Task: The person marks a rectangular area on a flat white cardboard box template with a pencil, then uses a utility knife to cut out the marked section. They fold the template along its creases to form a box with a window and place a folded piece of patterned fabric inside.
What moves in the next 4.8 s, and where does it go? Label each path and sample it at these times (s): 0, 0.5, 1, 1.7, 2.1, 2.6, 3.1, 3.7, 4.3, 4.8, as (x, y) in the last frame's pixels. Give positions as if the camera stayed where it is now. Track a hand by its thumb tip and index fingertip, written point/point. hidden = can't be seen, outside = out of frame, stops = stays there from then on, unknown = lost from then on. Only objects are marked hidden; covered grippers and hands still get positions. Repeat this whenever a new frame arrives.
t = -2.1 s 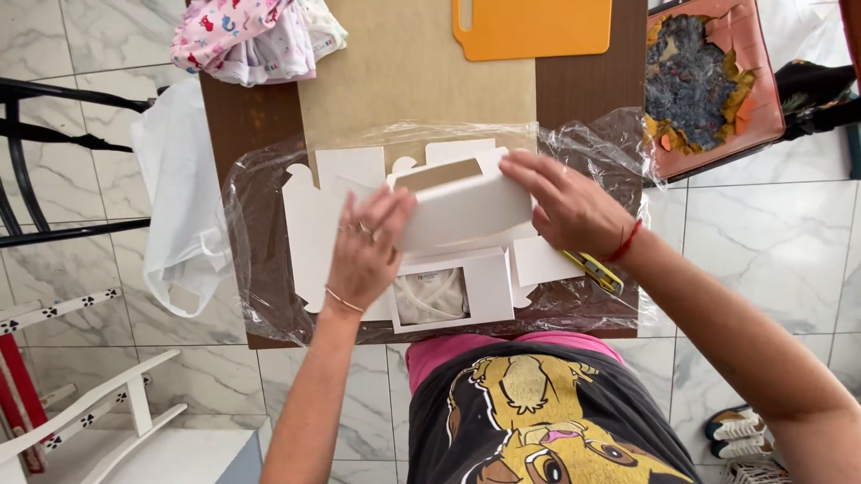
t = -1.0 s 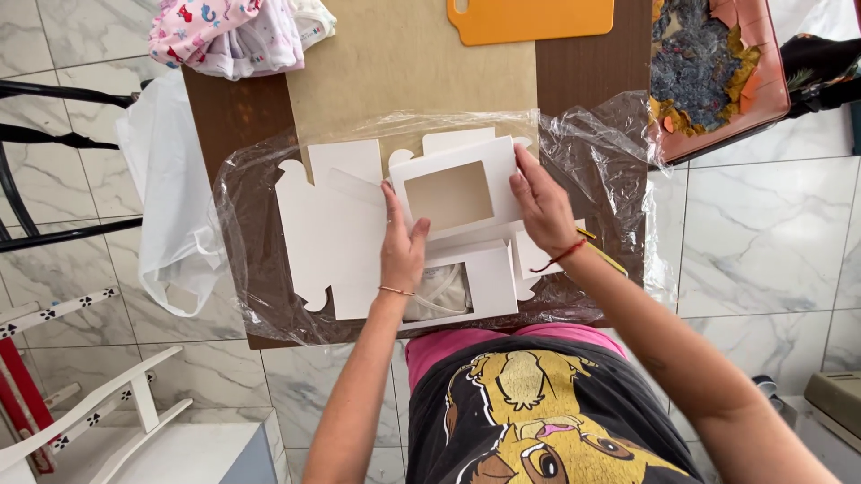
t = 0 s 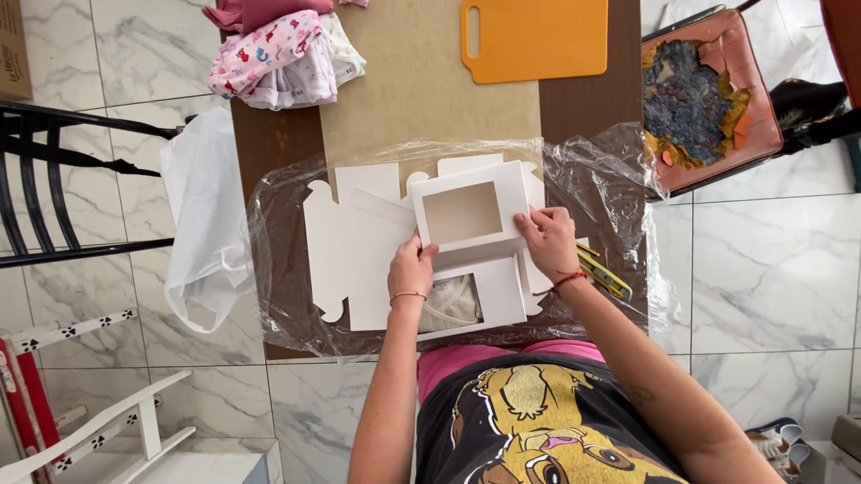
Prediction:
pink patterned baby garment: (265, 51) (265, 51) (265, 51) (265, 51) (265, 51) (265, 51) (265, 51) (258, 20) (232, 16) (309, 109)
folded white and lilac baby clothes: (299, 82) (299, 82) (299, 82) (299, 82) (299, 82) (299, 82) (299, 82) (299, 82) (289, 84) (403, 119)
left hand: (436, 246)/(421, 227) (427, 247)/(403, 231) (428, 246)/(421, 230) (428, 246)/(426, 235) (426, 242)/(397, 228) (431, 273)/(389, 239) (344, 186)/(320, 161) (238, 32)/(238, 28) (194, 26)/(192, 15) (319, 123)/(308, 86)
right hand: (519, 218)/(525, 204) (536, 217)/(539, 210) (530, 224)/(527, 221) (527, 220)/(523, 212) (556, 216)/(560, 202) (559, 214)/(557, 204) (550, 193)/(551, 178) (300, 68)/(332, 48) (283, 83)/(314, 64) (409, 107)/(423, 88)

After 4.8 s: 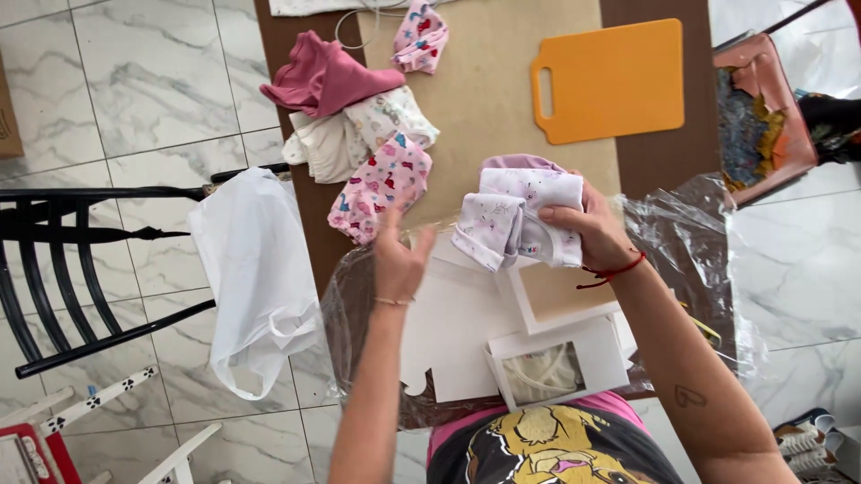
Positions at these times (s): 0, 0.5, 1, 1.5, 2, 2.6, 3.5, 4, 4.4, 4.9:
white cardboard window box: (565, 293) (565, 293) (576, 279) (593, 286) (569, 259) (575, 268) (602, 293) (592, 299) (577, 281) (565, 280)
folded white and lilac baby clothes: (522, 215) (745, 326) (735, 381) (657, 362) (604, 306) (578, 311) (631, 305) stops
left hand: (433, 225)/(415, 185) (567, 359)/(582, 315) (555, 329)/(555, 302) (556, 258)/(563, 266) (528, 231)/(530, 243) (536, 231)/(540, 246) (579, 333)/(538, 276) (587, 382)/(531, 305) (545, 307)/(512, 292) (527, 314)/(505, 283)
right hand: (541, 211)/(548, 186) (814, 332)/(771, 270) (789, 366)/(757, 337) (671, 332)/(652, 326) (603, 279)/(597, 256) (589, 283)/(594, 274) (668, 308)/(669, 287) (673, 340)/(639, 302) (645, 287)/(652, 266) (619, 288)/(622, 269)

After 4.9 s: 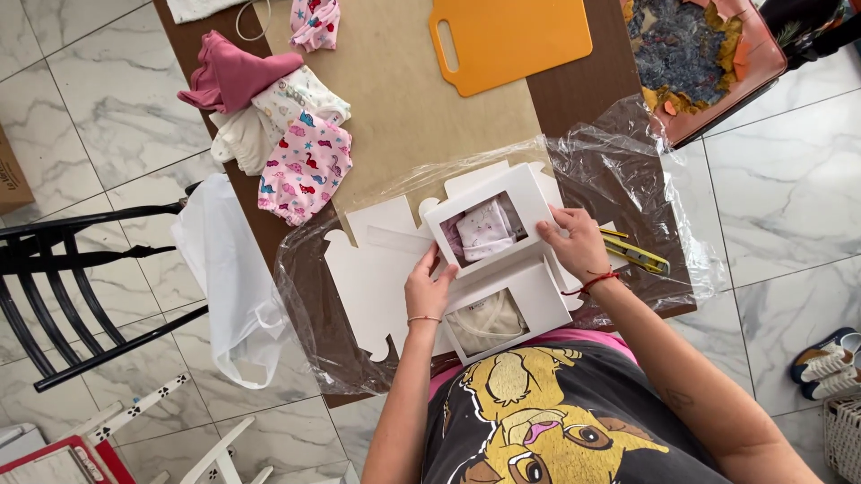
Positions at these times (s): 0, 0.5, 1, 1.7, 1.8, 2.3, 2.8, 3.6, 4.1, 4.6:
white cardboard window box: (492, 229) (493, 229) (492, 224) outside outside outside outside hidden hidden hidden
white window box with cream fabric: (504, 315) (504, 315) (504, 315) (504, 315) (504, 315) (504, 315) (504, 315) (504, 315) (495, 314) (440, 128)
folded white and lilac baby clothes: (483, 230) (483, 230) (472, 225) outside outside outside outside hidden hidden hidden
left hand: (455, 266)/(434, 240) (456, 276)/(431, 257) (462, 253)/(444, 243) (392, 307)/(379, 294) (395, 309)/(381, 296) (417, 240)/(408, 218) (416, 153)/(400, 138) (422, 210)/(410, 188) (462, 337)/(446, 328) (413, 260)/(408, 238)
right hand: (539, 227)/(544, 208) (556, 213)/(560, 204) (535, 226)/(547, 220) outside outside outside outside (567, 270)/(562, 261) (531, 310)/(547, 305) (485, 141)/(489, 141)

